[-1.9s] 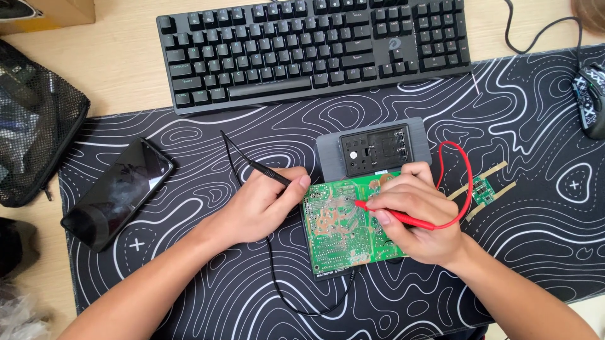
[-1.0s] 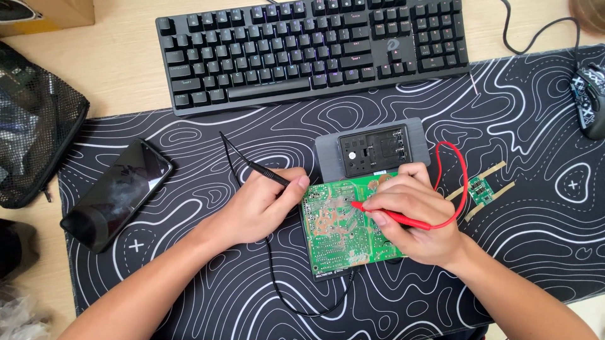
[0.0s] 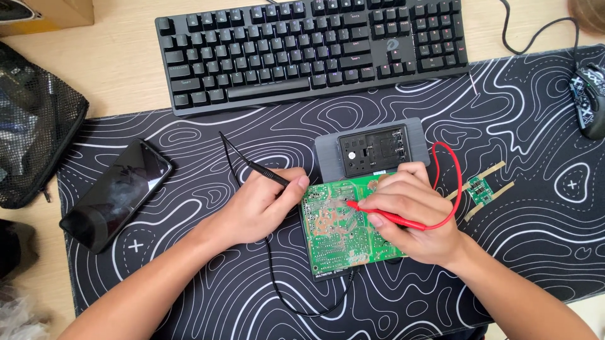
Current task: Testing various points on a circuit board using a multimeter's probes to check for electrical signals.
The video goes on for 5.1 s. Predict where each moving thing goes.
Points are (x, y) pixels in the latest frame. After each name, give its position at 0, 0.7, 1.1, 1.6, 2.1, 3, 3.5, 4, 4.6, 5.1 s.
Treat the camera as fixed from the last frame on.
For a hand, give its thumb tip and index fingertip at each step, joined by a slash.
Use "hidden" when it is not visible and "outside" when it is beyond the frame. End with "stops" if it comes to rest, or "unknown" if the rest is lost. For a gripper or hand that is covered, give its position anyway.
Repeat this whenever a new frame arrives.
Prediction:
red multimeter probe: (388, 216) (387, 218) (347, 192) (362, 208) (378, 224) (377, 224) (379, 224) (384, 221) stops
black multimeter probe: (272, 175) (271, 177) (271, 180) (265, 178) (267, 178) (266, 180) (266, 185) (271, 178) stops
left hand: (302, 174)/(292, 207) (300, 175)/(290, 207) (301, 181)/(286, 207) (300, 178)/(285, 208) (299, 178)/(286, 214) (300, 180)/(286, 211) (302, 184)/(284, 209) stops
right hand: (370, 210)/(360, 209) (366, 214)/(360, 213) (324, 216)/(330, 204) (342, 224)/(335, 216) (357, 230)/(348, 221) (355, 229)/(347, 219) (355, 227)/(347, 215) (361, 223)/(354, 212) (362, 222)/(354, 212) (368, 224)/(357, 212)

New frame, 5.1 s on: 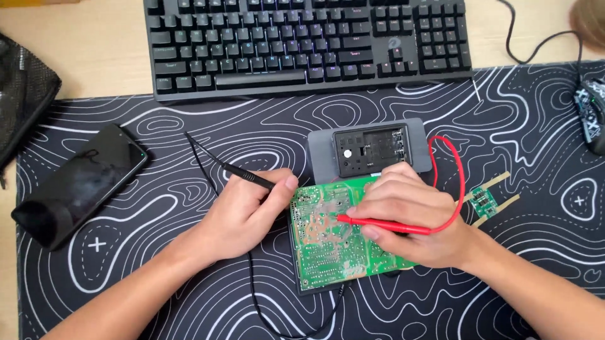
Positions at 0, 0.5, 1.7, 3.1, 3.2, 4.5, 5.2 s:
red multimeter probe: (385, 225) (387, 224) (384, 247) (386, 242) (386, 242) (384, 247) (391, 240)
black multimeter probe: (254, 178) (257, 177) (257, 193) (254, 196) (255, 196) (255, 195) (253, 184)
left hand: (293, 178)/(267, 209) (294, 180)/(269, 209) (300, 188)/(279, 216) (297, 186)/(283, 213) (298, 186)/(282, 214) (299, 188)/(281, 214) (290, 184)/(274, 209)
right hand: (363, 230)/(351, 217) (365, 232)/(353, 215) (361, 257)/(347, 239) (366, 248)/(348, 234) (365, 248)/(348, 234) (362, 252)/(346, 241) (367, 241)/(355, 231)

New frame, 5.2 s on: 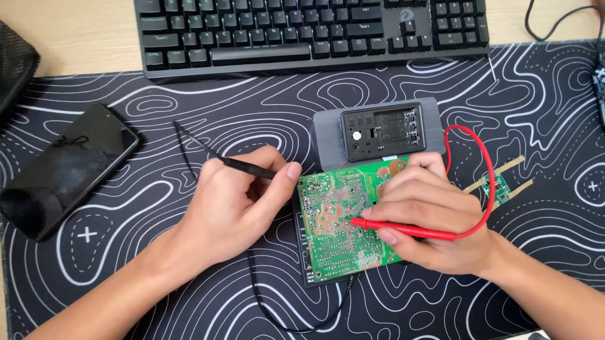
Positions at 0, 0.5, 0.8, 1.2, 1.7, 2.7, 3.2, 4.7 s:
red multimeter probe: (404, 229) (418, 207) (426, 199) (425, 208) (418, 214) (394, 221) (392, 219) (403, 224)
right hand: (378, 229)/(364, 219) (388, 208)/(383, 198) (396, 194)/(392, 189) (398, 201)/(391, 201) (394, 201)/(384, 200) (369, 236)/(368, 204) (369, 235)/(368, 202) (377, 236)/(371, 211)

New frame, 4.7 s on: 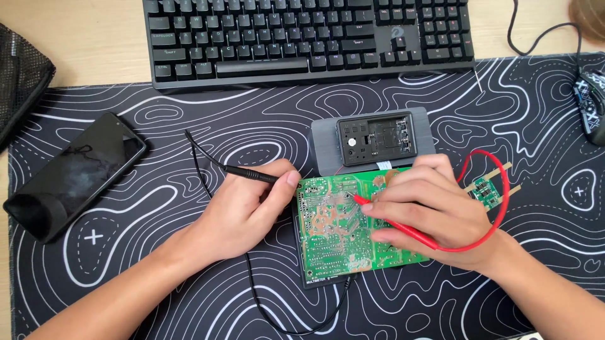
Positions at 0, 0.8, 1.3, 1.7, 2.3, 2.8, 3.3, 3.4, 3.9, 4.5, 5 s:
red multimeter probe: (397, 224) (397, 219) (411, 214) (409, 211) (413, 210) (409, 215) (409, 217) (408, 220) (414, 214) stops
right hand: (372, 236)/(366, 212) (375, 224)/(363, 209) (389, 215)/(376, 206) (386, 212)/(374, 206) (388, 209)/(377, 202) (388, 213)/(376, 206) (388, 214)/(376, 208) (386, 218)/(374, 212) (391, 206)/(381, 203) stops

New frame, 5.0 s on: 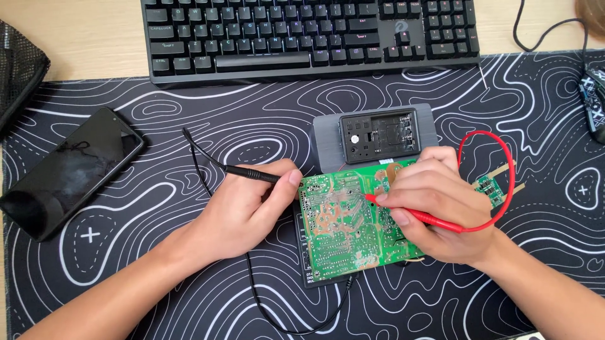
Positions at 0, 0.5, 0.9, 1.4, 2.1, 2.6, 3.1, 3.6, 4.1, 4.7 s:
right hand: (394, 208)/(383, 204) (393, 208)/(382, 203) (392, 208)/(382, 203) (389, 208)/(378, 202) (387, 206)/(374, 198) (387, 208)/(372, 201) (388, 209)/(372, 203) (384, 206)/(370, 198) (386, 206)/(371, 204) (387, 207)/(371, 205)

